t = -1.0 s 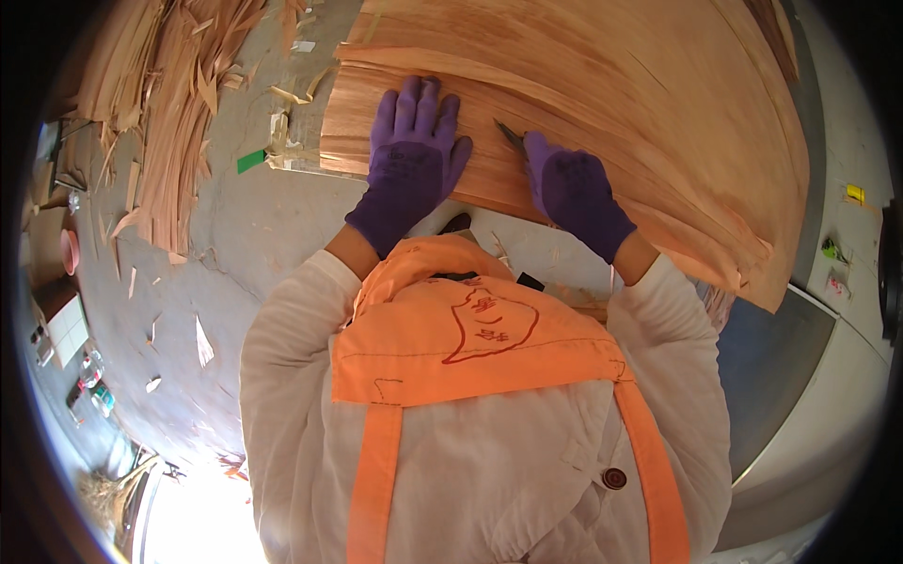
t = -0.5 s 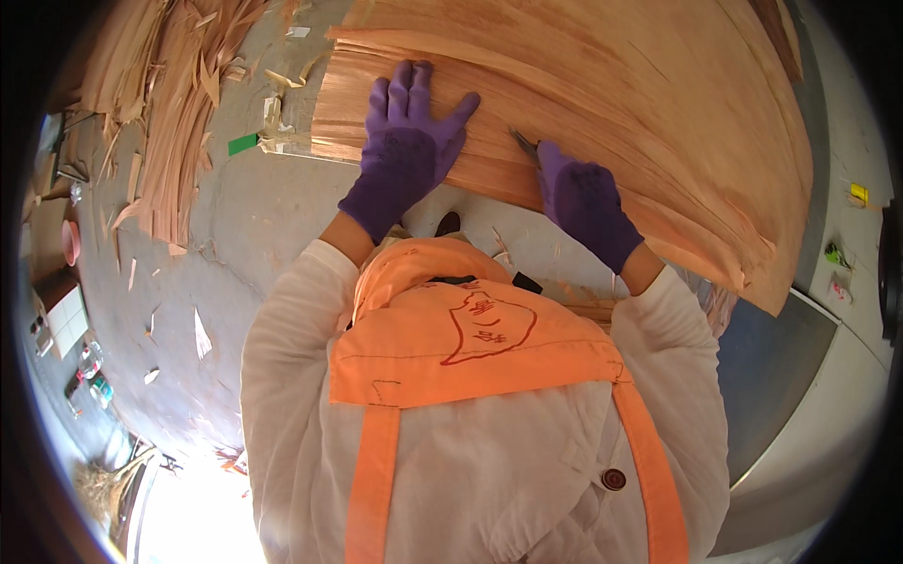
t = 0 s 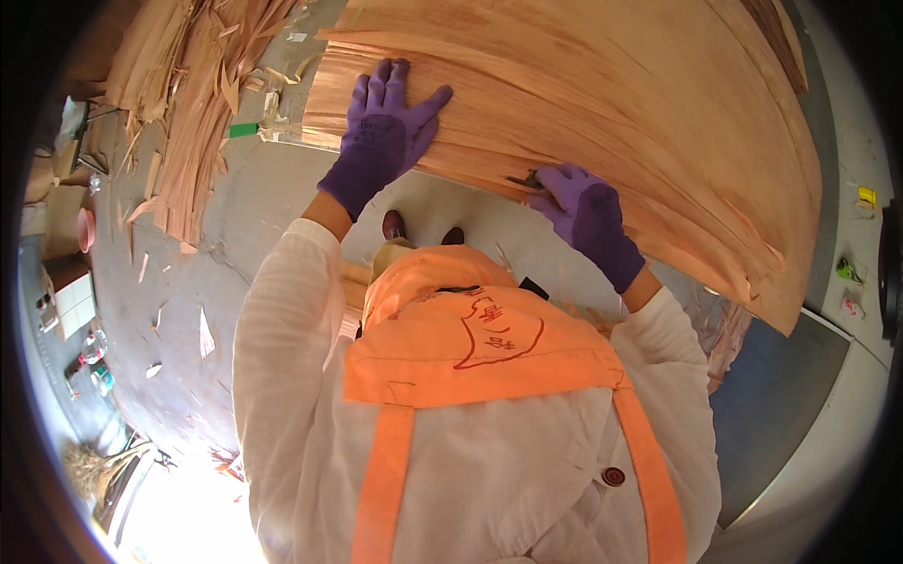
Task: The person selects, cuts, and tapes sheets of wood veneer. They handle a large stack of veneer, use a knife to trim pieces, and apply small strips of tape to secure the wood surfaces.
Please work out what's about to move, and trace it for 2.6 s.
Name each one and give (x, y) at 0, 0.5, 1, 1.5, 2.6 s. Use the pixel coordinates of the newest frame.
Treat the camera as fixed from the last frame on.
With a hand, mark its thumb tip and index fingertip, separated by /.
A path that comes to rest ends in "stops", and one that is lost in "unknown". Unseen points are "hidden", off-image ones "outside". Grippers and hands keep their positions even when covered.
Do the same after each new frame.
small dark-bladed knife: (529, 182) (509, 196) (508, 202) (504, 208) (431, 164)
left hand: (432, 119)/(447, 88) (430, 120)/(447, 87) (428, 117)/(447, 86) (428, 117)/(447, 87) (409, 107)/(429, 79)
right hand: (543, 199)/(547, 183) (537, 196)/(533, 184) (535, 202)/(526, 184) (540, 202)/(524, 187) (474, 164)/(463, 155)

